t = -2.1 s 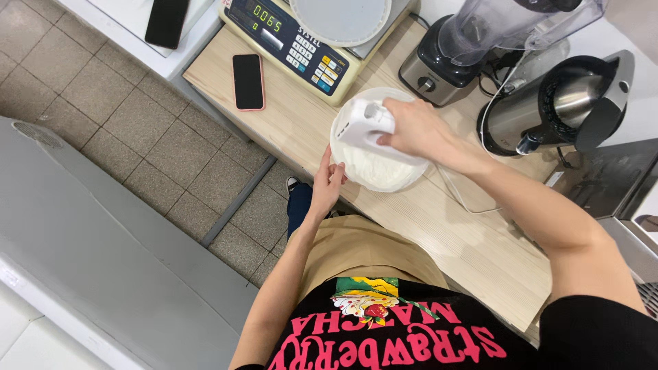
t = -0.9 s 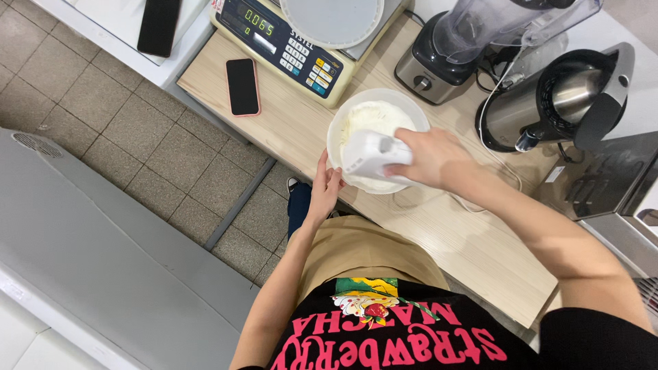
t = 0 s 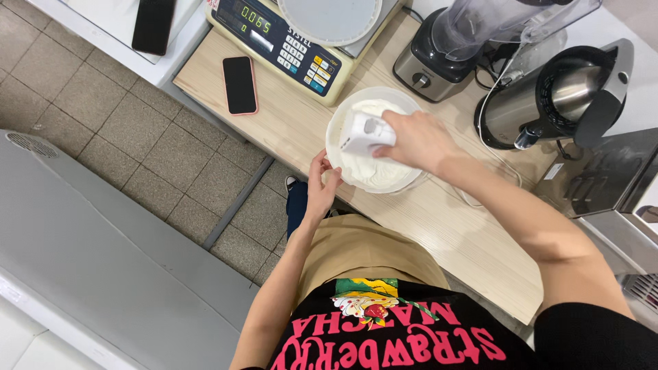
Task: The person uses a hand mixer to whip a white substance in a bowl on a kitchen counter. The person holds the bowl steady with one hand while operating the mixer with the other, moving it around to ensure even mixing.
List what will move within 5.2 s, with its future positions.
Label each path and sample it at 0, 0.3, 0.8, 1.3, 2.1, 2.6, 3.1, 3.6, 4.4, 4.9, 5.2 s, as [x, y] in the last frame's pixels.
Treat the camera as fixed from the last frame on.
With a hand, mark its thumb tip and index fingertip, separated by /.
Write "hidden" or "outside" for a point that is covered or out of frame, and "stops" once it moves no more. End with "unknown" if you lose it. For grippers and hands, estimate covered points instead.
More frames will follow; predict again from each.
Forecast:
white electric hand mixer: [374, 139] [405, 155] [393, 119] [421, 165] [380, 146] [439, 147] [380, 134] [441, 148] [387, 166] [420, 131] [380, 150]
white plastic bowl of cream: [376, 140] [381, 143] [384, 145] [385, 143] [383, 143] [383, 145] [381, 143] [383, 143] [389, 149] [400, 156] [388, 150]
left hand: [336, 168]/[329, 150] [340, 168]/[335, 159] [343, 168]/[340, 179] [343, 167]/[345, 173] [343, 170]/[335, 150] [343, 172]/[336, 156] [343, 171]/[336, 154] [344, 172]/[335, 152] [348, 175]/[338, 153] [357, 176]/[351, 173] [345, 159]/[342, 171]
right hand: [373, 157]/[386, 130] [404, 167]/[417, 142] [389, 126]/[407, 110] [423, 186]/[437, 151] [395, 158]/[392, 140] [465, 146]/[460, 127] [394, 142]/[391, 125] [466, 147]/[464, 135] [410, 170]/[401, 155] [435, 132]/[437, 113] [394, 159]/[388, 136]

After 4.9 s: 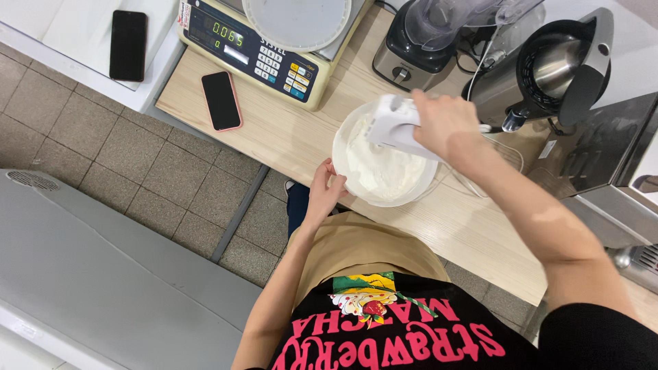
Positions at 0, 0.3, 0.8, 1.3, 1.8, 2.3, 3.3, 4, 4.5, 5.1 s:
white electric hand mixer: [402, 126] [362, 151] [421, 135] [349, 132] [407, 161] [369, 141] [366, 127] [369, 110] [372, 156] [371, 103]
white plastic bowl of cream: [386, 153] [371, 149] [359, 144] [359, 143] [360, 142] [359, 143] [345, 136] [351, 137] stops
left hand: [345, 178]/[339, 176] [329, 164]/[328, 175] [323, 171]/[320, 176] [327, 168]/[308, 146] [319, 161]/[310, 148] [318, 162]/[308, 148] [302, 155]/[296, 144] [309, 156]/[302, 140] [307, 153]/[300, 141] [311, 157]/[299, 133]
right hand: [417, 125]/[416, 106] [377, 159]/[368, 136] [444, 127]/[440, 114] [353, 139]/[358, 118] [424, 161]/[429, 143] [381, 146]/[385, 130] [381, 129]/[379, 111] [388, 106]/[383, 93] [389, 154]/[385, 136] [386, 102]/[386, 85]

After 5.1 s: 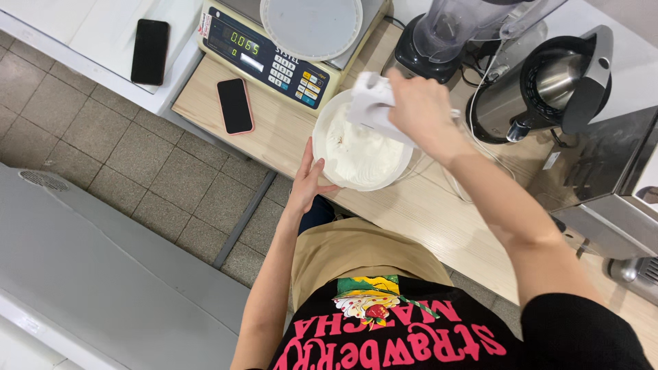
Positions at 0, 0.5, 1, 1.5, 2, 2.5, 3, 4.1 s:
white electric hand mixer: [381, 108] [394, 154] [379, 113] [369, 134] [380, 139] [386, 138] [382, 127] [377, 129]
left hand: [322, 158]/[311, 135] [320, 154]/[307, 134] [322, 154]/[309, 134] [319, 154]/[307, 135] [323, 155]/[312, 136] [323, 153]/[313, 135] [316, 148]/[307, 134] [319, 141]/[312, 129]
right hand: [397, 107]/[396, 91] [409, 146]/[406, 135] [395, 112]/[389, 94] [384, 133]/[377, 116] [369, 138]/[389, 120] [374, 139]/[397, 122] [369, 121]/[395, 104] [361, 124]/[392, 107]

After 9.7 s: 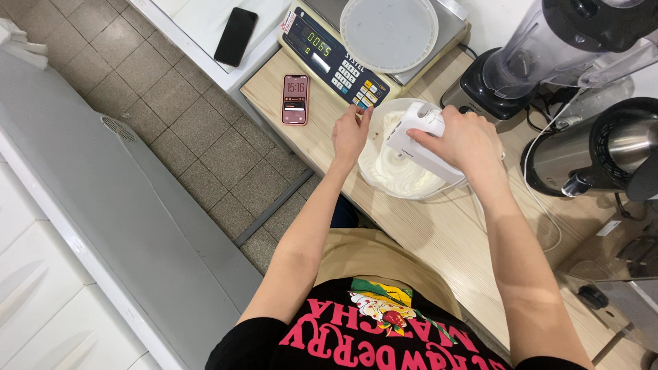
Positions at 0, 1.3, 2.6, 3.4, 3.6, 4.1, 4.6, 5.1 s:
white electric hand mixer: [422, 141] [421, 139] [422, 140] [444, 167] [434, 159] [400, 135] [442, 166] [429, 126]
right hand: [411, 134]/[446, 124] [410, 132]/[447, 125] [410, 133]/[446, 124] [433, 160]/[463, 148] [422, 149]/[450, 139] [389, 125]/[419, 113] [431, 156]/[461, 144] [418, 118]/[450, 109]

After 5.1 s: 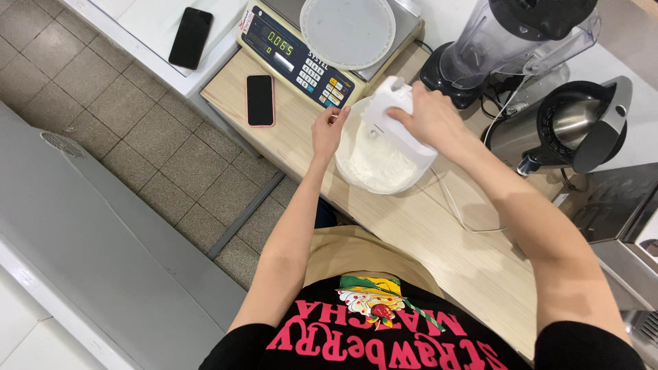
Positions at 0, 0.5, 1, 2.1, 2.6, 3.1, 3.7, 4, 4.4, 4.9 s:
white electric hand mixer: [397, 119] [407, 162] [419, 121] [393, 135] [415, 140] [404, 135] [408, 125] [410, 141] [407, 125] [412, 137]
white plastic bowl of cream: [382, 145] [382, 144] [384, 142] [389, 142] [388, 133] stops
right hand: [387, 111]/[415, 102] [392, 145]/[413, 136] [415, 118]/[438, 102] [390, 146]/[401, 121] [413, 148]/[430, 122] [393, 137]/[418, 118] [396, 118]/[425, 96] [401, 153]/[407, 124] [401, 131]/[418, 103] [412, 146]/[418, 121]

